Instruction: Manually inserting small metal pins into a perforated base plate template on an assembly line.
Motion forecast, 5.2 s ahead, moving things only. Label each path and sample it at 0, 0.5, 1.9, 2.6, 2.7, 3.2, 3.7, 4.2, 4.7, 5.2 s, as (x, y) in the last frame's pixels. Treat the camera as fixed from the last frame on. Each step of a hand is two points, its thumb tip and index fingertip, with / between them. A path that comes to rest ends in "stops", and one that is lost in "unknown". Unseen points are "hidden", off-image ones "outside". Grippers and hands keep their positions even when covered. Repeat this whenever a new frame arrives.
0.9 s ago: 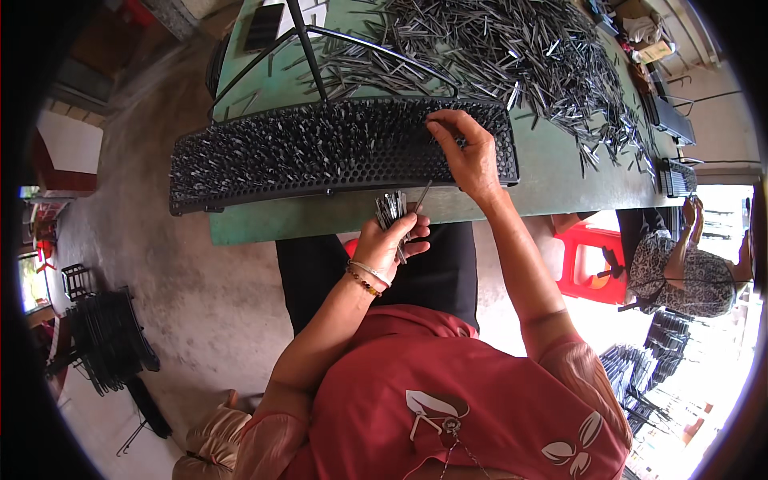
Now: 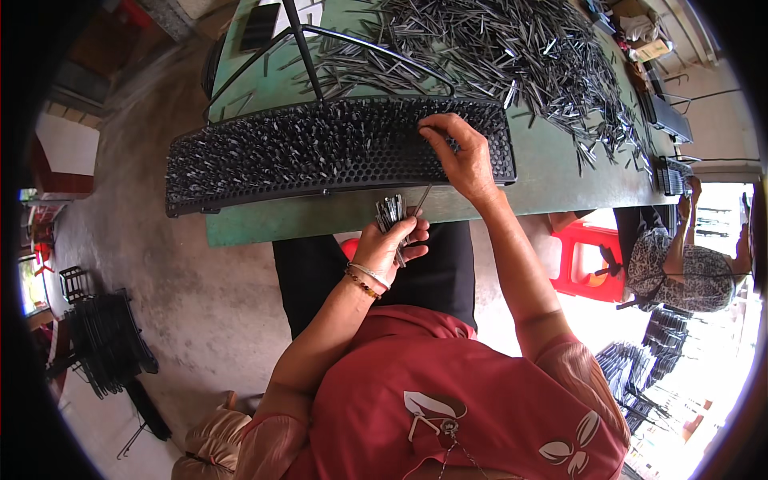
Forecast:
bundle of metal pins: (391, 218) (391, 219) (399, 205) (408, 206) (408, 204) (409, 207) (408, 208) (406, 205) (409, 206) (414, 211)
left hand: (412, 219)/(418, 214) (412, 219)/(418, 215) (416, 201)/(423, 201) (426, 205)/(436, 203) (426, 202)/(437, 200) (425, 202)/(434, 201) (422, 204)/(431, 202) (423, 201)/(434, 197) (427, 199)/(439, 197) (432, 204)/(442, 205)
right hand: (429, 133)/(426, 123) (426, 138)/(423, 124) (436, 132)/(437, 116) (430, 184)/(429, 185) (434, 182)/(433, 184) (459, 128)/(462, 117) (443, 135)/(445, 122) (445, 156)/(448, 145) (461, 156)/(458, 148) (466, 128)/(466, 120)

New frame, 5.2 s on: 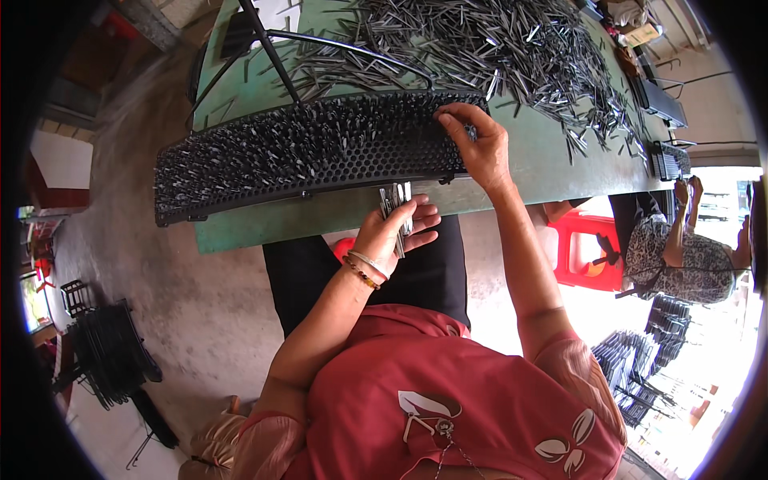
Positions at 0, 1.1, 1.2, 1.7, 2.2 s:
bundle of metal pins: (396, 209) (397, 209) (397, 208) (388, 203) (371, 203)
left hand: (413, 201)/(425, 201) (410, 205)/(424, 202) (411, 204)/(425, 201) (402, 200)/(418, 193) (389, 195)/(404, 189)
right hand: (445, 121)/(445, 112) (443, 131)/(440, 117) (445, 129)/(443, 117) (439, 136)/(440, 125) (403, 178)/(401, 172)

